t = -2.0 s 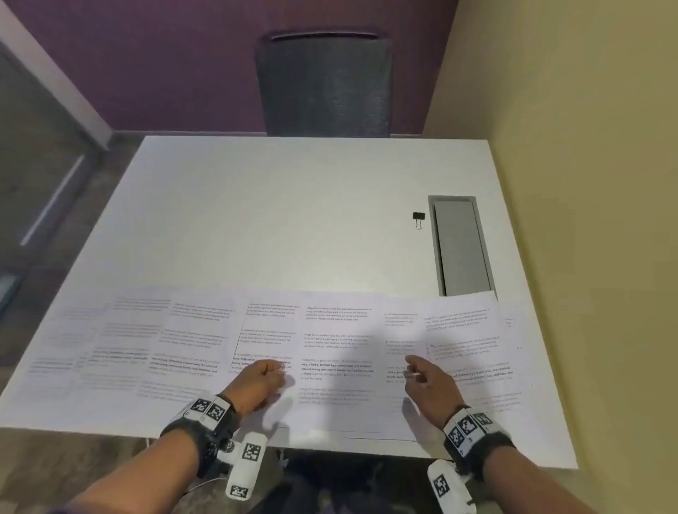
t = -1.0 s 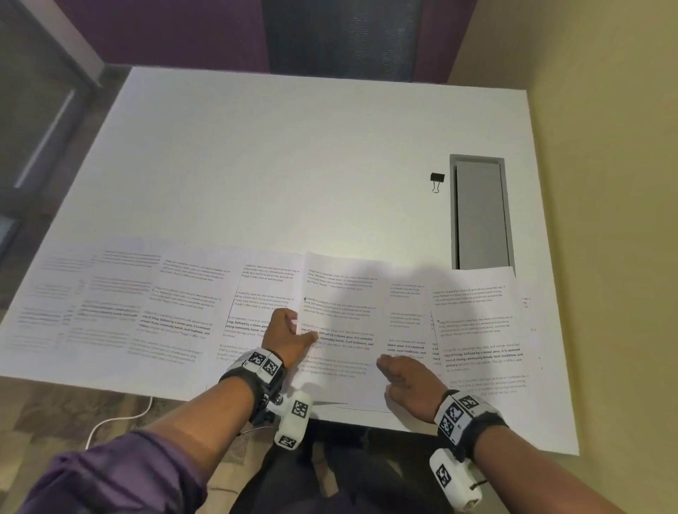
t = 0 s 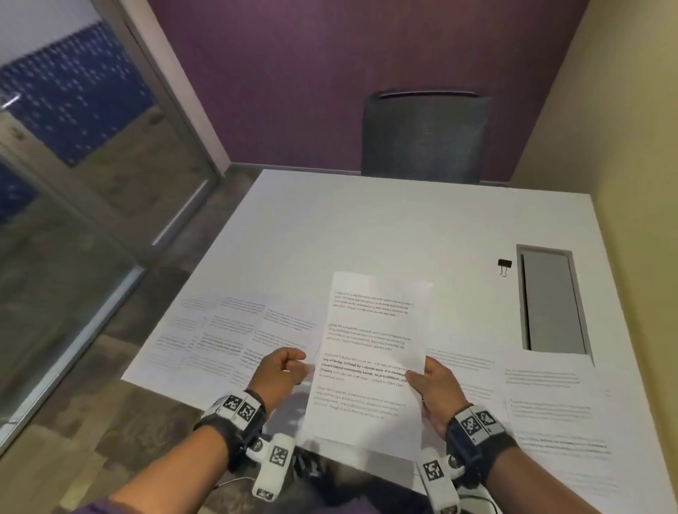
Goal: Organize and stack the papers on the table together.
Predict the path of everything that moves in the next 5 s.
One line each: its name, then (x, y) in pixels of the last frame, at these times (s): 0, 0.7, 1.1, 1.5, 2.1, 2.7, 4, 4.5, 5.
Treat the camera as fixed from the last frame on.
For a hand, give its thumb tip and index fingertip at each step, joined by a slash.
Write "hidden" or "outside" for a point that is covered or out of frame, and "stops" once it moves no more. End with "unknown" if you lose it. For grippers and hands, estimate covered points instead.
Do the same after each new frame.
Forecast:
stack of printed white paper: (368, 360) (314, 350) (315, 357) (320, 347) (332, 323) (278, 316) (270, 320) (273, 326) (279, 329)
printed white paper sheet: (270, 344) (270, 344) (264, 356) (268, 340) (263, 317) (283, 320) hidden hidden hidden
left hand: (305, 371)/(304, 360) (250, 355)/(244, 346) (251, 358)/(245, 338) (244, 330)/(251, 326) (218, 311)/(227, 305) (239, 323)/(242, 307) (193, 342)/(185, 337) (207, 343)/(197, 340) (202, 333)/(205, 327)
right hand: (405, 378)/(399, 361) (339, 361)/(337, 354) (334, 368)/(334, 360) (341, 361)/(337, 353) (336, 332)/(327, 319) (313, 331)/(303, 319) (284, 327)/(280, 321) (283, 332)/(279, 326) (291, 336)/(286, 328)

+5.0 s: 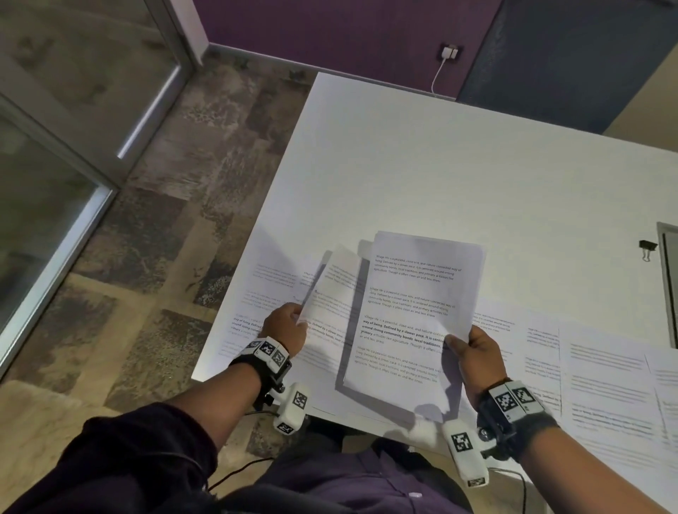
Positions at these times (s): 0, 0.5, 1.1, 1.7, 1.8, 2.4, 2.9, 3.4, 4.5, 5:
stack of printed white paper: (414, 323) (427, 320) (399, 306) (394, 326) (392, 324) (410, 307) (406, 316) (421, 313) (378, 311) (381, 301)
printed white paper sheet: (328, 316) (313, 281) (399, 305) hidden hidden hidden hidden hidden hidden hidden
printed white paper sheet: hidden hidden hidden (335, 292) (335, 292) (335, 292) (317, 311) (322, 278) (383, 314) hidden
left hand: (305, 324)/(303, 314) (269, 289)/(281, 282) (353, 302)/(357, 288) (349, 326)/(356, 312) (345, 322)/(350, 313) (303, 332)/(279, 310) (294, 319)/(291, 315) (280, 273)/(287, 261) (334, 311)/(338, 295) (283, 323)/(287, 302)
right hand: (448, 341)/(445, 332) (462, 337)/(456, 327) (458, 312)/(441, 303) (430, 345)/(422, 338) (429, 346)/(417, 337) (445, 333)/(445, 329) (440, 341)/(437, 334) (446, 336)/(442, 325) (417, 340)/(409, 329) (415, 328)/(411, 326)

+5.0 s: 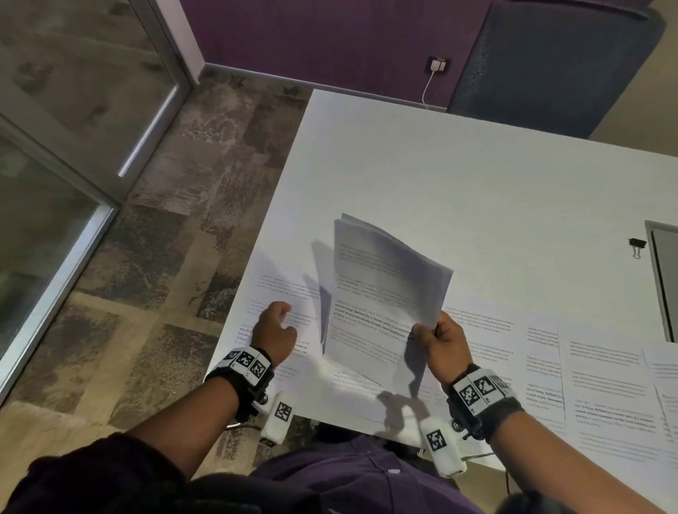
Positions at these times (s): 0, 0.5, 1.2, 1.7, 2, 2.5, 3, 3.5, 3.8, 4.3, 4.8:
stack of printed white paper: (383, 305) (377, 315) (413, 312) (449, 328) (546, 342) (588, 376) (576, 366) (559, 305) (623, 294) (648, 359) (615, 377)
printed white paper sheet: (291, 329) (267, 329) (302, 274) (502, 347) hidden hidden hidden hidden hidden hidden hidden
left hand: (289, 331)/(292, 311) (267, 343)/(241, 321) (275, 269)/(283, 255) (395, 307)/(405, 290) (481, 332)/(493, 317) (540, 372)/(543, 358) (542, 365)/(549, 359) (522, 318)/(530, 321) (583, 329)/(591, 330) (561, 339)/(538, 300) (548, 378)/(556, 372)
right hand: (418, 330)/(414, 328) (409, 335)/(404, 325) (433, 337)/(431, 323) (502, 332)/(485, 328) (585, 370)/(587, 362) (630, 399)/(633, 403) (598, 394)/(624, 424) (647, 378)/(649, 368) (668, 370)/(659, 374) outside (665, 412)/(673, 418)

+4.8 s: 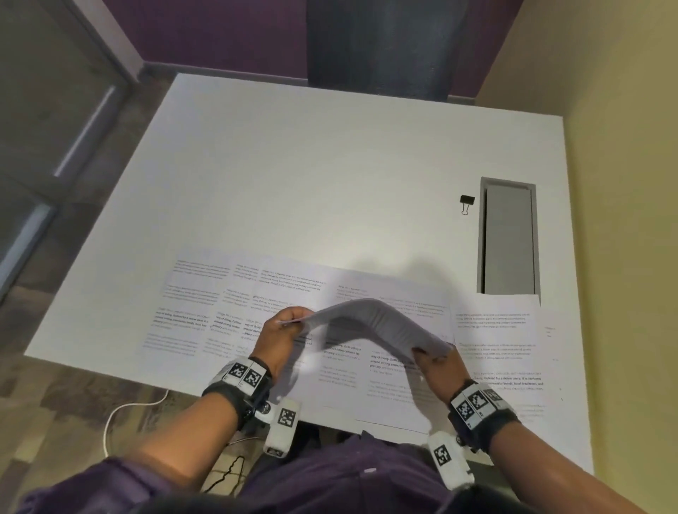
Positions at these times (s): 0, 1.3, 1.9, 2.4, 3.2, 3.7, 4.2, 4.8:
stack of printed white paper: (369, 322) (313, 315) (279, 299) (260, 297) (268, 292) (221, 288) (245, 275) (257, 303)
printed white paper sheet: (185, 307) (185, 307) (185, 307) (177, 307) (170, 273) (212, 286) hidden hidden
left hand: (301, 325)/(311, 320) (243, 288)/(265, 274) (184, 308)/(173, 296) (173, 308)/(160, 292) (153, 262)/(166, 253) (195, 279)/(202, 252) (212, 279)/(216, 260) (218, 302)/(223, 293)
right hand: (417, 353)/(418, 358) (359, 300)/(338, 299) (315, 309)/(312, 300) (291, 312)/(287, 304) (271, 304)/(271, 294) (242, 309)/(251, 293) (278, 304)/(276, 288) (293, 327)/(284, 340)

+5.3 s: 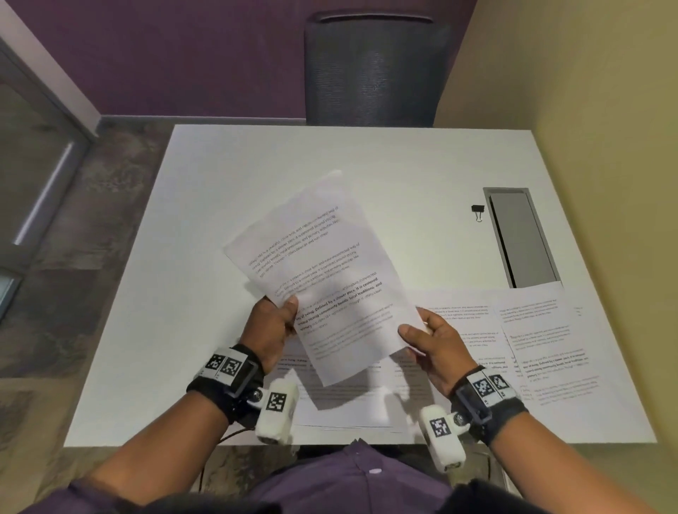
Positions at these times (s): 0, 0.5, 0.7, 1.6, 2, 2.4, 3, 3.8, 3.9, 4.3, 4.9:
stack of printed white paper: (326, 281) (383, 284) (405, 315) (398, 343) (392, 343) (402, 338) (435, 336) (428, 341) (428, 343) (431, 345) (428, 339)
printed white paper sheet: hidden hidden hidden (380, 398) (380, 398) (380, 398) (380, 398) (380, 398) (375, 363) (377, 363) (423, 336)
left hand: (296, 301)/(309, 298) (314, 298)/(306, 296) (321, 312)/(293, 272) (339, 360)/(347, 361) (321, 335)/(344, 324) (339, 308)/(348, 292) (336, 365)/(306, 355) (322, 376)/(305, 359) (323, 374)/(309, 362) (321, 375)/(304, 359) (297, 322)/(302, 309)
right hand: (397, 332)/(403, 317) (448, 314)/(453, 317) (467, 328)/(462, 320) (455, 358)/(442, 354) (454, 332)/(470, 288) (439, 329)/(418, 323) (473, 342)/(464, 338) (466, 344)/(458, 338) (466, 345)/(458, 338) (468, 351)/(461, 343) (463, 344)/(457, 340)

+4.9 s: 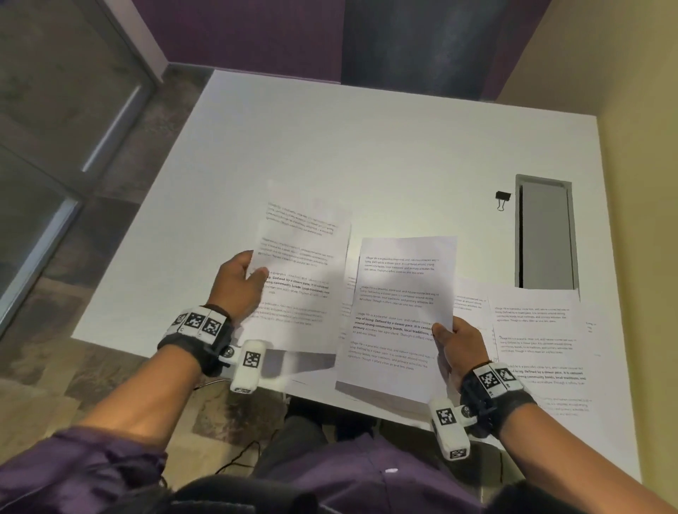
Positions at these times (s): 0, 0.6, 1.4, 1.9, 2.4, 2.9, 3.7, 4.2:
stack of printed white paper: (399, 316) (354, 305) (339, 277) (319, 229) (305, 263) (319, 270) (311, 294) (316, 281)
printed white paper sheet: (298, 270) (361, 309) hidden hidden hidden hidden hidden hidden
left hand: (265, 268)/(271, 257) (320, 299)/(313, 274) (300, 275)/(306, 265) (288, 244)/(290, 229) (246, 235)/(256, 213) (259, 264)/(271, 249) (252, 275)/(265, 269) (260, 261)/(266, 258)
right hand: (435, 329)/(429, 323) (395, 318)/(388, 309) (388, 278)/(371, 280) (338, 278)/(344, 277) (362, 297)/(354, 280) (367, 319)/(366, 300) (357, 325)/(353, 318) (362, 326)/(368, 309)

